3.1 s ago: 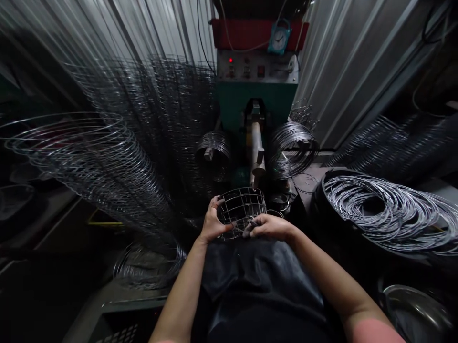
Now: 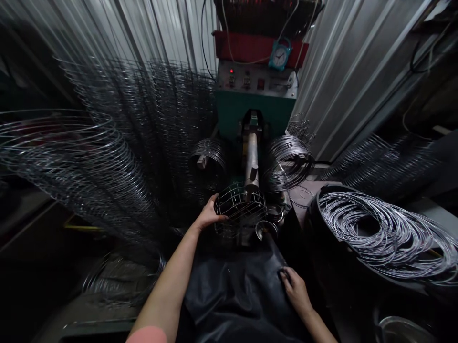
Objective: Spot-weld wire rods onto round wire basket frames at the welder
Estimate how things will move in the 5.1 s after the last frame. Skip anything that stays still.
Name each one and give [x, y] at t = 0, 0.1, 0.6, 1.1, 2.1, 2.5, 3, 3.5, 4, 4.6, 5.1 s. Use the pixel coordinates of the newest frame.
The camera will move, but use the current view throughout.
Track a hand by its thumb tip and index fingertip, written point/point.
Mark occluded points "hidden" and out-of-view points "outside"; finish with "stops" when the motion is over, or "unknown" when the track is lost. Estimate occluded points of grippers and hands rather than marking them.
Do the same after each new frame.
round wire basket frame: hidden [240, 208] [233, 241] [243, 237] [243, 217] [245, 211] [245, 207] [241, 209] [241, 236] [246, 233] [248, 229]
bunch of short wire rods: [283, 273] [281, 267] [239, 241] [247, 245] [251, 213] [272, 256] [285, 263] [275, 273] [244, 240] [250, 233] [250, 234]
right hand: [281, 272]/[279, 268] [278, 268]/[275, 260] [240, 248]/[236, 249] [249, 249]/[241, 244] [249, 215]/[246, 212] [268, 246]/[267, 244] [284, 250]/[284, 250] [271, 271]/[268, 270] [248, 248]/[240, 250] [247, 234]/[242, 231] [248, 236]/[244, 235]

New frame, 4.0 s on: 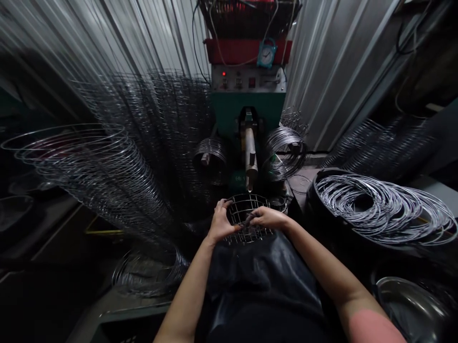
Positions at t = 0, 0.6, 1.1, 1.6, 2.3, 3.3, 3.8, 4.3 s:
round wire basket frame: [247, 218] [251, 217] [253, 213] [252, 210] [249, 195] [244, 189] [242, 204] [240, 222]
bunch of short wire rods: [249, 220] [254, 216] [255, 217] [254, 210] [277, 231] hidden hidden hidden
left hand: [240, 225]/[231, 202] [244, 225]/[239, 201] [244, 221]/[239, 197] [247, 213]/[242, 192] [244, 201]/[237, 183] [241, 212]/[223, 187] unknown
right hand: [254, 226]/[246, 229] [252, 217]/[248, 215] [253, 219]/[250, 218] [253, 210]/[251, 210] [273, 222]/[273, 222] unknown

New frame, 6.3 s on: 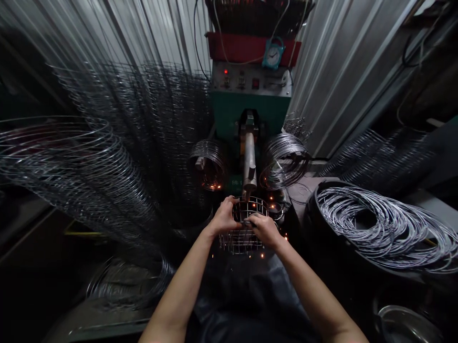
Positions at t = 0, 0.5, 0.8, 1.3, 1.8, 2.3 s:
round wire basket frame: [244, 225] [241, 217] [243, 209] [245, 208] [245, 225] [245, 228]
bunch of short wire rods: [250, 222] [253, 214] [268, 243] [275, 264] [276, 274] [279, 249]
left hand: [242, 225]/[240, 201] [243, 215]/[239, 193] [243, 210]/[240, 189] [244, 204]/[239, 187] [241, 226]/[239, 201] [241, 226]/[238, 200]
right hand: [247, 223]/[243, 221] [249, 219]/[246, 212] [264, 242]/[261, 243] [269, 258]/[267, 262] [271, 271]/[269, 277] [277, 247]/[273, 248]

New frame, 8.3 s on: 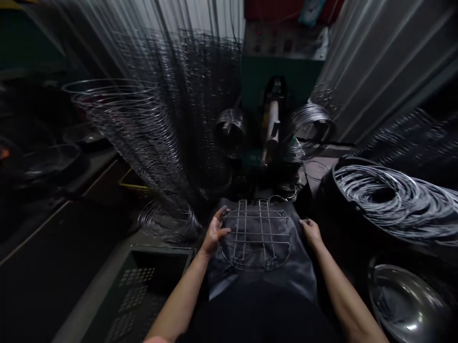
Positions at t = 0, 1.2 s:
round wire basket frame: [255, 234] [262, 228]
left hand: [229, 230]/[226, 207] [240, 216]/[235, 202]
right hand: [300, 216]/[301, 221] [407, 216]/[409, 219]

